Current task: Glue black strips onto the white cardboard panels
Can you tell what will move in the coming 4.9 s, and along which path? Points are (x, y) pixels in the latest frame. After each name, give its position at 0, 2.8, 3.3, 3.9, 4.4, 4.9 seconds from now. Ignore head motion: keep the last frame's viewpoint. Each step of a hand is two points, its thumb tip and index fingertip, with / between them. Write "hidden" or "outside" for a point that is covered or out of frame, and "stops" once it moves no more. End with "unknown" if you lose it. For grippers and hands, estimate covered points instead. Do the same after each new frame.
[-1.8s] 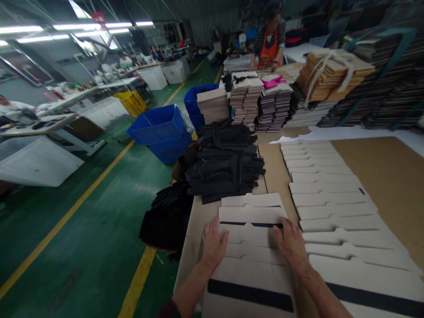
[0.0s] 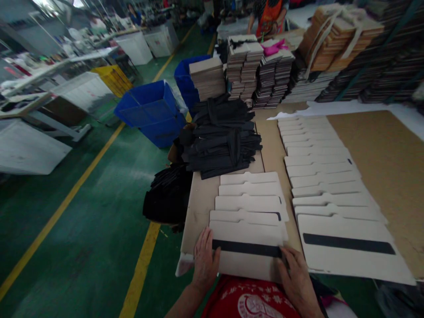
glue bottle with green nozzle: hidden outside outside (346, 265) (295, 263) (296, 260)
right hand: (280, 261)/(278, 249) outside unknown

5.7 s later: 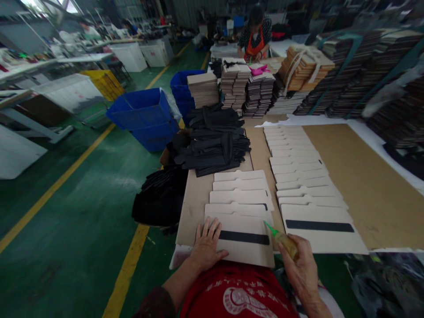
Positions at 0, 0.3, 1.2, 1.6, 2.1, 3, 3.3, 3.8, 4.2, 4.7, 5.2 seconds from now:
glue bottle with green nozzle: (285, 243) (285, 241) (282, 234) (276, 233) (265, 230) (246, 225) (242, 224) (228, 223) (217, 222) (233, 222) (227, 223)
right hand: (282, 244)/(287, 237) (281, 240)/(286, 235) (278, 231)/(282, 227) (271, 231)/(275, 227) (263, 230)/(266, 225) (245, 224)/(247, 220) (239, 223)/(242, 218) (224, 222)/(226, 217) (216, 221)/(217, 217) (229, 221)/(232, 217) (223, 222)/(224, 218)

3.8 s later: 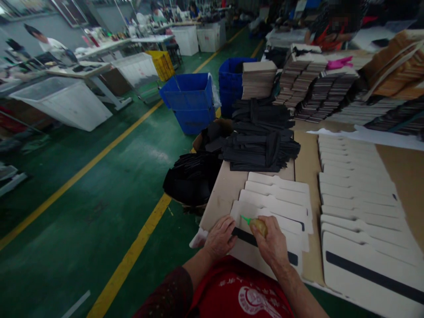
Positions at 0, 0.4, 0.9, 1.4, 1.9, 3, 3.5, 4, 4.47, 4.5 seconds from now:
glue bottle with green nozzle: (258, 227) (247, 222) (265, 229) (257, 227) (281, 240) (257, 215) (260, 217) (267, 219) stops
left hand: (234, 237)/(237, 223) (232, 237)/(237, 224) (233, 237)/(237, 223) (233, 237)/(236, 225) (232, 236)/(235, 224) (233, 218)/(238, 208) stops
right hand: (255, 225)/(257, 220) (247, 220)/(247, 217) (262, 226)/(264, 222) (254, 225)/(255, 221) (277, 237)/(281, 233) (254, 212)/(256, 209) (256, 214)/(258, 210) (263, 217)/(265, 213) (267, 218)/(267, 216) (267, 218)/(267, 216)

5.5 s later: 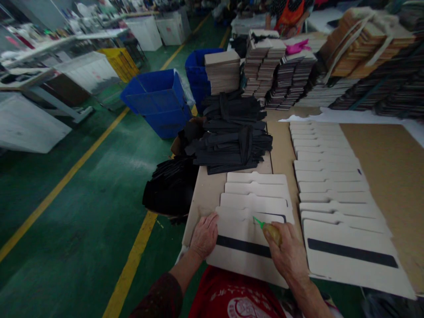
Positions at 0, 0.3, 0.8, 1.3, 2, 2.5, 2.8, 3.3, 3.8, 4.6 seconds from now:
glue bottle with green nozzle: (272, 232) (277, 233) (286, 237) (301, 240) (286, 238) (306, 219) (301, 218) (286, 214) (269, 210) (247, 204)
right hand: (266, 230)/(268, 225) (273, 232)/(275, 226) (282, 236)/(285, 230) (296, 238)/(300, 234) (284, 235)/(288, 231) (302, 215)/(311, 214) (295, 215)/(302, 211) (283, 212)/(288, 208) (267, 209)/(270, 205) (245, 205)/(247, 200)

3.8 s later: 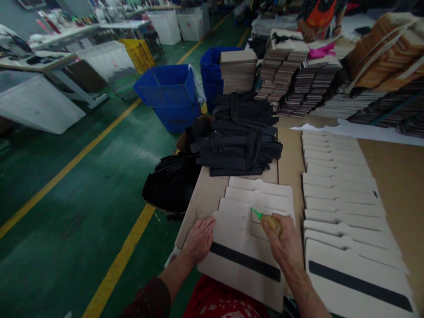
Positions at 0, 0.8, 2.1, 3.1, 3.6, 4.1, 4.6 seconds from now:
glue bottle with green nozzle: (270, 224) (247, 214) (242, 216) (274, 229) (264, 227) (245, 202) (247, 203)
left hand: (210, 232)/(217, 221) (210, 233)/(216, 222) (218, 216)/(225, 210) stops
right hand: (268, 223)/(272, 218) (245, 215)/(247, 210) (240, 217)/(243, 212) (270, 228)/(275, 223) (263, 229)/(267, 223) (243, 202)/(245, 198) (244, 201)/(245, 198)

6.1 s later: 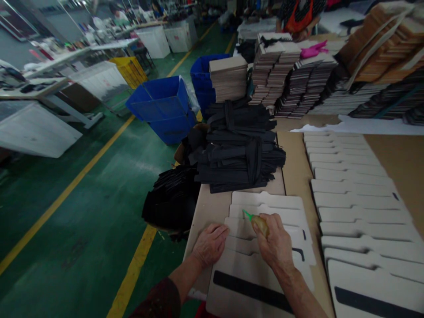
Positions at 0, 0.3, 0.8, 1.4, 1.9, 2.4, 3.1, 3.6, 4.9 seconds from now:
glue bottle with green nozzle: (260, 224) (273, 227) (288, 230) (290, 230) (308, 233) (326, 237) (320, 218) (305, 215) (277, 211)
right hand: (259, 224)/(260, 219) (272, 225)/(274, 221) (282, 227)/(286, 222) (290, 229)/(293, 224) (303, 231)/(307, 226) (318, 232)/(325, 230) (315, 213)/(322, 210) (304, 213)/(310, 210) (273, 208)/(277, 205)

